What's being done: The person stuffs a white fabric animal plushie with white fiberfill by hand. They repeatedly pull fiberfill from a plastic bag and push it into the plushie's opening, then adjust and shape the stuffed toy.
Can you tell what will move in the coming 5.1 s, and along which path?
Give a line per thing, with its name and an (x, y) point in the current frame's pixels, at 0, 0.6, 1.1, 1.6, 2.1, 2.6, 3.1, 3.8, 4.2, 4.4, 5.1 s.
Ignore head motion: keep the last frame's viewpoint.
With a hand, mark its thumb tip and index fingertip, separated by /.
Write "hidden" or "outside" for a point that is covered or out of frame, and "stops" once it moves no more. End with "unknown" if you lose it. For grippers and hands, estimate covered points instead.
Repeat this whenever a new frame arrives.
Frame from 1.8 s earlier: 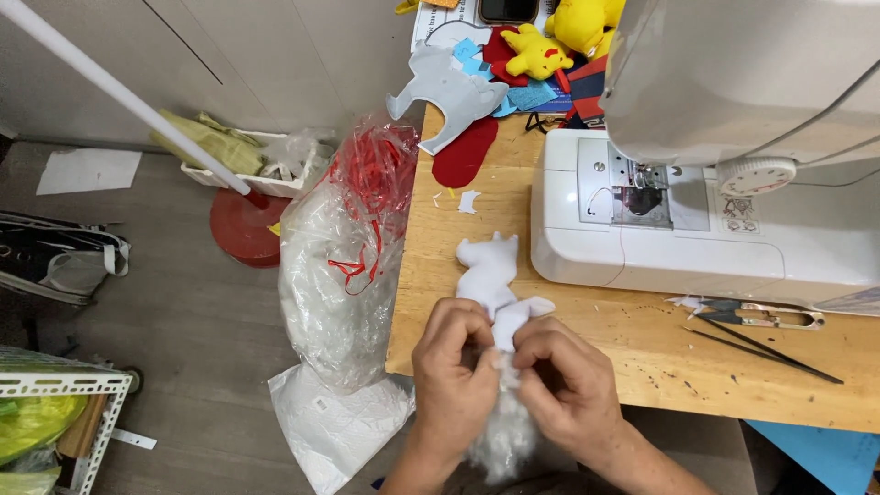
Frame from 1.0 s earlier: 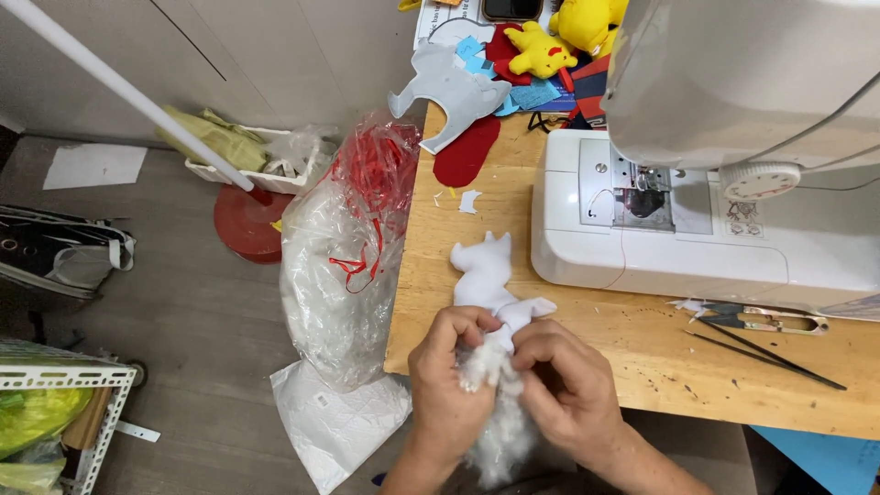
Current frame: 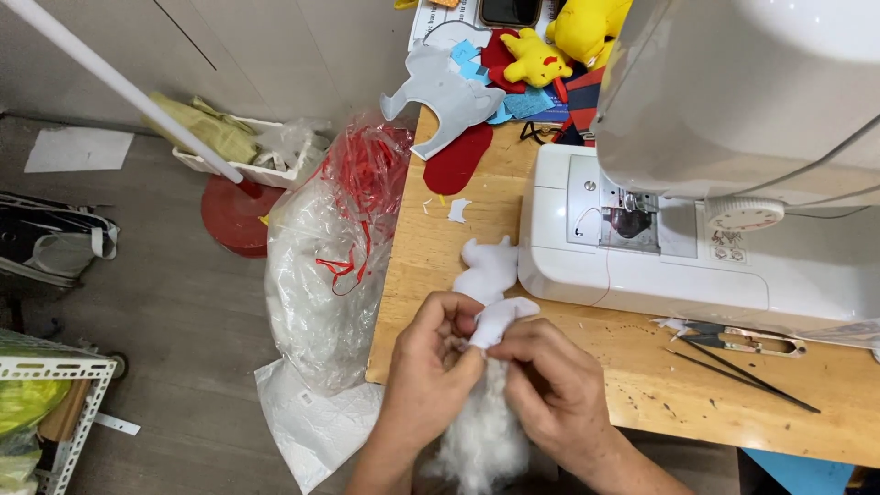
white fabric animal plushie: (490, 287) (485, 288) (473, 291) (493, 296) (487, 304) (490, 315) (476, 299) (455, 307) (467, 298) (454, 297) (482, 309)
wad of white fiberfill: (485, 426) (495, 396) (481, 374) (492, 406) (479, 422) (478, 435) (477, 417) (477, 392) (477, 383) (464, 378) (466, 390)
left hand: (477, 348)/(480, 316) (486, 371)/(483, 366) (487, 337)/(464, 364) (493, 354)/(475, 361) (485, 338)/(465, 329) (486, 352)/(447, 316) (474, 330)/(445, 299) (464, 389)/(462, 377) (474, 368)/(443, 338) (471, 343)/(451, 354) (464, 371)/(448, 338)
right hand: (511, 358)/(492, 357) (520, 361)/(526, 358) (503, 369)/(501, 382) (516, 368)/(522, 367) (500, 376)/(504, 378) (493, 407)/(500, 429) (495, 397)/(499, 423) (497, 374)/(509, 380) (508, 385)/(522, 377) (486, 386)/(479, 385) (492, 396)/(499, 387)

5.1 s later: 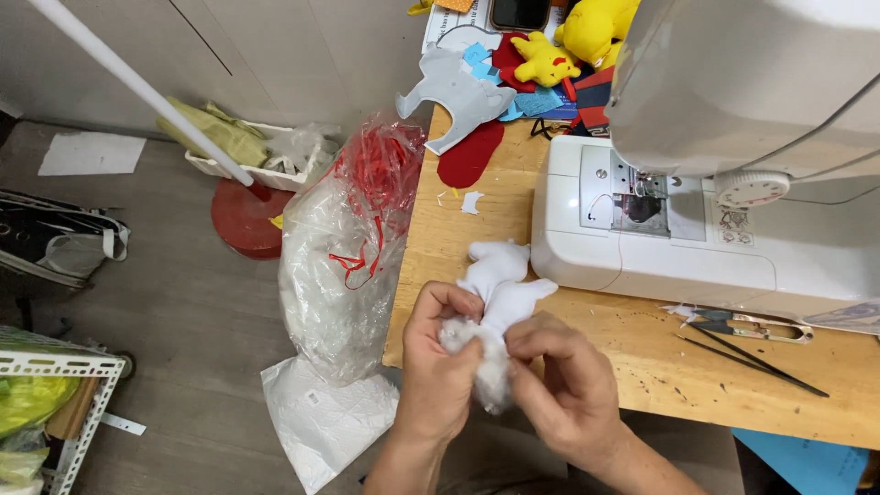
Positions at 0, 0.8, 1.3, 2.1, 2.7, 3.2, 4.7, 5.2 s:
white fabric animal plushie: (500, 286) (495, 285) (499, 276) (495, 276) (495, 278) (500, 274) (499, 282) (556, 302)
wad of white fiberfill: (485, 363) (488, 366) (501, 351) (491, 353) (488, 343) (497, 334) (487, 354) (502, 383)
left hand: (482, 349)/(466, 315) (488, 339)/(471, 307) (486, 336)/(491, 310) (480, 326)/(472, 307) (489, 332)/(463, 324) (478, 365)/(499, 328) (474, 310)/(467, 309) (495, 361)/(499, 325)
right hand: (512, 366)/(519, 355) (515, 353)/(504, 345) (520, 343)/(519, 341) (514, 347)/(515, 341) (521, 357)/(531, 353) (524, 347)/(533, 342) (509, 306)/(459, 345) (543, 309)/(505, 269)

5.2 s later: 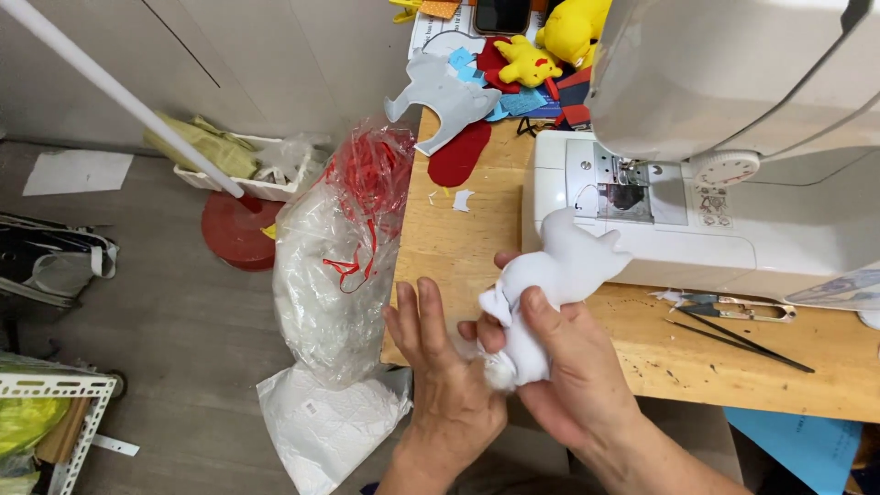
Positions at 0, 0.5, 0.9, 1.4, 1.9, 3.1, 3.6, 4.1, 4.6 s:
white fabric animal plushie: (547, 289) (564, 302) (597, 324) (585, 324) (621, 312) (607, 290) (635, 305) (627, 348) (666, 366)
wad of white fiberfill: (498, 370) (483, 364) (526, 387) (518, 376) (511, 365) hidden hidden hidden hidden
left hand: (491, 354)/(494, 317) (518, 351)/(530, 311) (549, 373)/(514, 292) (547, 330)/(515, 290) (534, 376)/(510, 327) (590, 409)/(578, 313) (604, 446)/(599, 334) (610, 435)/(542, 271) (650, 435)/(628, 417)
right hand: (534, 295)/(497, 261) (510, 366)/(491, 319) (645, 274)/(578, 243) (568, 305)/(549, 276) (664, 304)/(641, 247) (597, 295)/(556, 243) (648, 282)/(603, 242) (611, 325)/(557, 294) (670, 337)/(641, 313)

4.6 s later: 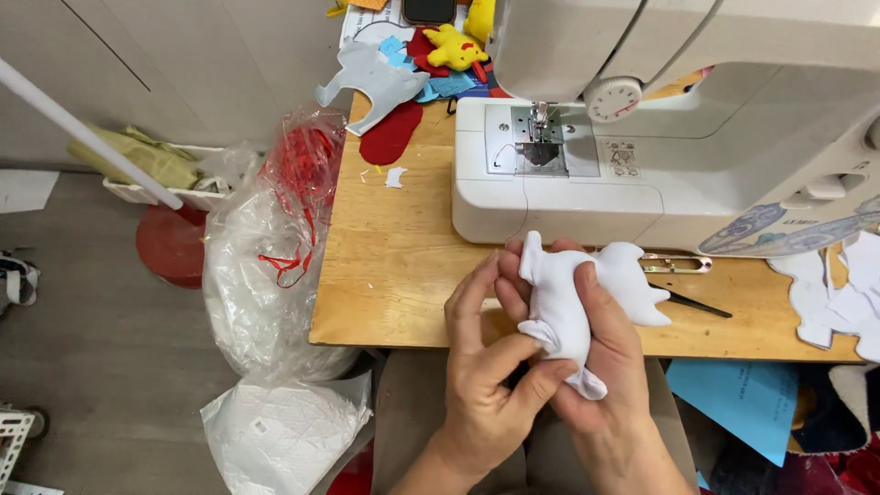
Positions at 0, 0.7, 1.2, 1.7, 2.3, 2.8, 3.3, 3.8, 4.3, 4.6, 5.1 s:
white fabric animal plushie: (582, 296) (604, 310) (621, 328) (616, 341) (633, 346) (635, 356) (645, 347) (651, 348) (691, 359) (691, 376) (671, 343)
left hand: (567, 360)/(549, 352) (597, 412)/(558, 273) (587, 406)/(588, 326) (596, 387)/(559, 293) (603, 423)/(587, 356) (619, 405)/(590, 305) (619, 407)/(588, 304) (584, 375)/(598, 287) (680, 374)/(556, 283) (662, 382)/(540, 266) (627, 374)/(611, 347)
right hand: (585, 268)/(559, 251) (602, 294)/(581, 256) (613, 312)/(596, 267) (610, 322)/(600, 285) (632, 324)/(610, 290) (610, 337)/(604, 296) (623, 332)/(625, 293) (625, 348)/(635, 302) (665, 340)/(602, 300) (640, 356)/(628, 307) (671, 329)/(645, 283)

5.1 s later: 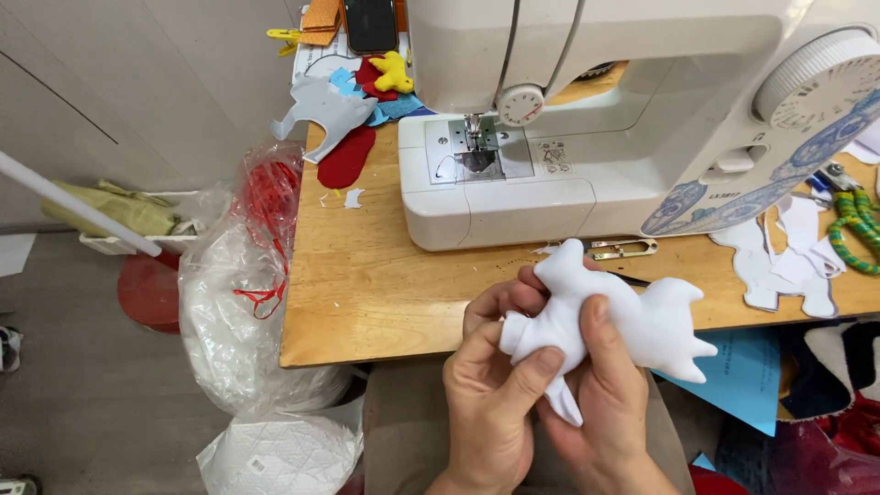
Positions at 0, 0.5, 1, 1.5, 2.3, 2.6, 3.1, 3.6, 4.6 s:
white fabric animal plushie: (600, 319) (618, 323) (572, 304) (575, 306) (558, 283) (500, 271) (456, 277) (465, 286) (466, 304)
left hand: (557, 352)/(544, 330) (573, 404)/(570, 400) (525, 333)/(531, 334) (544, 356)/(525, 265) (532, 368)/(542, 330) (480, 345)/(482, 329) (457, 357)/(467, 339) (456, 367)/(456, 342) (459, 369)/(469, 374)
right hand: (600, 306)/(581, 267) (620, 307)/(538, 347) (568, 304)/(554, 251) (572, 291)/(568, 273) (558, 285)/(504, 269) (506, 327)/(484, 322) (470, 348)/(459, 347) (480, 335)/(469, 336) (504, 316)/(503, 313)

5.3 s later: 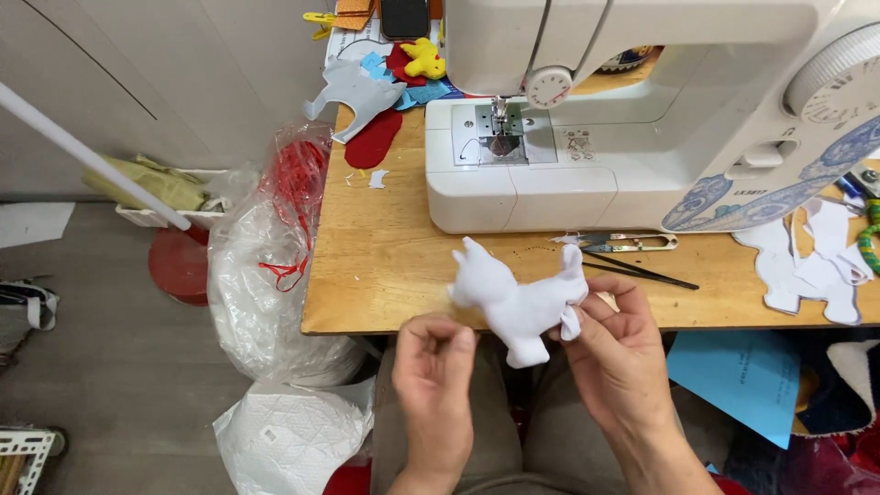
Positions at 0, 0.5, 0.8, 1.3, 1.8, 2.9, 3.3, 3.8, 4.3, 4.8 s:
white fabric animal plushie: (517, 302) (477, 303) (472, 299) (516, 335) (506, 333) (542, 319) (539, 311) (539, 329) (529, 344) (530, 352)
left hand: (463, 336)/(454, 335) (444, 299)/(435, 280) (448, 304)/(430, 279) (465, 317)/(468, 269) (518, 288)/(490, 314) (531, 352)/(522, 305) (528, 340)/(515, 296) (536, 345)/(527, 316) (558, 291)/(520, 313) (559, 294)/(526, 322)
right hand: (573, 314)/(589, 289) (555, 336)/(566, 330) (550, 345)/(540, 309) (548, 314)/(541, 311) (501, 369)/(504, 332) (555, 359)/(555, 364) (554, 356)/(549, 340) (556, 364)/(558, 380) (559, 358)/(547, 347) (540, 395)/(534, 371)

